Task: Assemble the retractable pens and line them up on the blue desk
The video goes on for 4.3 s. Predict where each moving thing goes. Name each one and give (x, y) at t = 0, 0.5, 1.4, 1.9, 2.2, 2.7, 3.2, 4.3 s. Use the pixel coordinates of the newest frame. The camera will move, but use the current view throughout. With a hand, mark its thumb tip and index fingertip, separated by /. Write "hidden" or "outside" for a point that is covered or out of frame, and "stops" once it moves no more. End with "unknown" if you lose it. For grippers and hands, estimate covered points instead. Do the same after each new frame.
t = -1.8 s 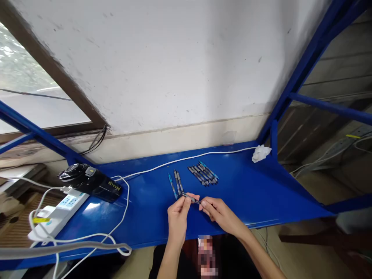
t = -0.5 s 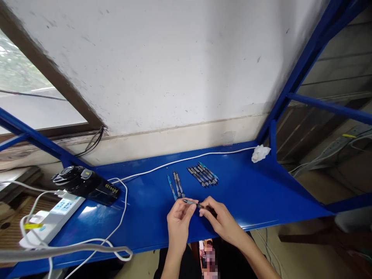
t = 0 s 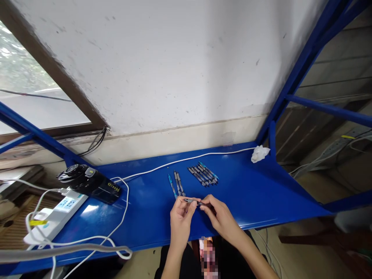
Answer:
left hand: (196, 202)/(195, 202) (193, 201)/(191, 202) (182, 196)/(181, 195) (184, 198)/(183, 196) (187, 198)/(185, 196) (200, 205)/(199, 202) stops
right hand: (203, 206)/(202, 208) (205, 205)/(204, 208) (212, 199)/(204, 196) (210, 200)/(204, 195) (209, 201)/(205, 198) (207, 206)/(203, 205) (207, 205)/(204, 202) (206, 205)/(203, 206)

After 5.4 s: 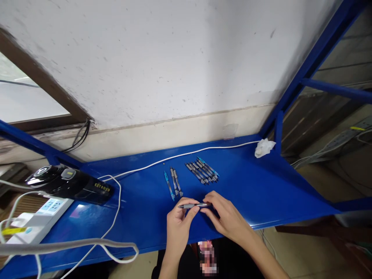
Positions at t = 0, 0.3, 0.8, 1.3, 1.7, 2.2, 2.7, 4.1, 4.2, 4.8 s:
grey retractable pen: (196, 205) (196, 205) (194, 205) (195, 205) (192, 210) (195, 218) (198, 209) (212, 157) (212, 157) (185, 166)
left hand: (198, 206)/(198, 205) (197, 205)/(196, 204) (194, 203)/(194, 204) (194, 204)/(194, 204) (192, 208)/(194, 210) (196, 217)/(197, 219) (190, 210)/(197, 209) (178, 204)/(181, 201) (178, 204)/(181, 200) (178, 204)/(178, 197)
right hand: (205, 210)/(203, 205) (205, 210)/(203, 206) (206, 210)/(202, 210) (206, 210)/(203, 208) (205, 203)/(202, 220) (207, 219)/(206, 238) (212, 209)/(210, 210) (220, 147)/(220, 156) (221, 146)/(219, 157) (184, 166)/(184, 173)

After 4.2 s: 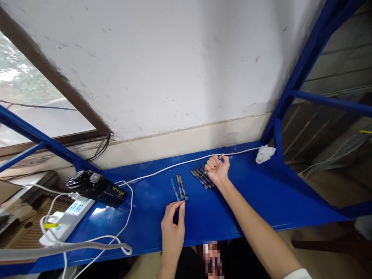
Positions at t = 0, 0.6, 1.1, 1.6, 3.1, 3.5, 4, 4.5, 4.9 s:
grey retractable pen: (213, 164) (189, 172) (186, 180) (184, 188) stops
grey retractable pen: (199, 179) hidden hidden (194, 183) (188, 166) (185, 168) stops
left hand: (183, 206)/(185, 203) (183, 205)/(183, 200) (180, 178)/(185, 171) (184, 182)/(187, 179) (183, 162)/(186, 162) (184, 163)/(182, 161) (184, 163)/(182, 163) (184, 163)/(181, 167) (183, 162)/(178, 168)
right hand: (221, 152)/(220, 163) (187, 171)/(188, 178) (185, 195)/(185, 191) (191, 180)/(194, 176) (187, 166)/(188, 176) (187, 171)/(187, 176) (187, 170)/(187, 176) (186, 172)/(188, 172) (187, 171)/(188, 173)

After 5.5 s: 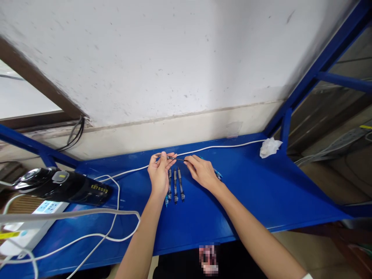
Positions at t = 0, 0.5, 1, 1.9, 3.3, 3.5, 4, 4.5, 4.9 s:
grey retractable pen: (173, 159) (172, 159) (181, 159) (180, 160) (178, 159) (179, 159) (180, 160) (197, 155) (211, 161)
left hand: (165, 152)/(165, 155) (162, 153)/(163, 155) (181, 158)/(180, 156) (183, 160)/(182, 157) (178, 157)/(180, 155) (177, 157)/(179, 155) (177, 157)/(180, 155) (173, 156)/(181, 153) (148, 152)/(160, 156)
right hand: (187, 163)/(184, 163) (187, 163)/(184, 162) (186, 164)/(184, 160) (187, 164)/(184, 163) (186, 163)/(184, 165) (185, 164)/(184, 164) (185, 163)/(184, 165) (200, 149)/(203, 153) (217, 143)/(216, 155)

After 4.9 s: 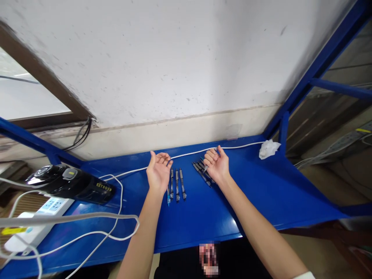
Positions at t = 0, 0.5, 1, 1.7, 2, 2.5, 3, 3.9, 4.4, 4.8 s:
grey retractable pen: (212, 161) (213, 162) (212, 163) (198, 158) (184, 174) (186, 185) (189, 182) stops
grey retractable pen: (202, 174) (202, 174) (202, 174) (202, 174) hidden hidden hidden (191, 166) (198, 158) (187, 160)
left hand: (152, 151)/(163, 156) (152, 152)/(163, 157) (154, 151)/(164, 157) (184, 159)/(184, 156) (177, 156)/(179, 161) (180, 157)/(180, 156) (179, 157)/(180, 156) (178, 156)/(179, 156) (174, 154)/(177, 155) (180, 157)/(186, 152)
right hand: (218, 144)/(217, 155) (222, 151)/(223, 159) (222, 150)/(222, 158) (210, 154)/(208, 157) (189, 165)/(183, 170) (183, 179)/(183, 178) (190, 173)/(189, 167) (191, 166)/(195, 167) (197, 157)/(197, 154) (188, 161)/(187, 169)

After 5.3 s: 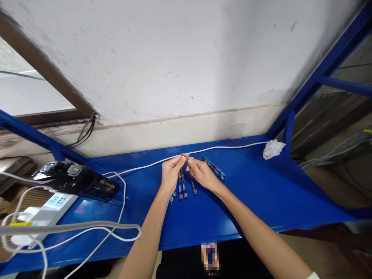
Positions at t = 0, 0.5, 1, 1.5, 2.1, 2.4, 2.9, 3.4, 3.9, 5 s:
grey retractable pen: (189, 160) (188, 162) (190, 161) (189, 161) (187, 158) (187, 160) (185, 156) (180, 156) (180, 156) (190, 156)
left hand: (185, 158)/(188, 155) (184, 156)/(185, 154) (187, 157)/(187, 150) (187, 158)/(186, 151) (186, 157)/(184, 155) (186, 156)/(182, 158) (188, 158)/(186, 154) (176, 152)/(175, 153) (173, 152)/(173, 153) (192, 157)/(192, 153)
right hand: (189, 161)/(188, 171) (185, 165)/(183, 165) (188, 165)/(188, 168) (189, 165)/(189, 168) (191, 164)/(188, 167) (189, 165)/(190, 166) (191, 162)/(189, 163) (191, 162)/(188, 160) (191, 161)/(190, 159) (193, 162)/(192, 159)

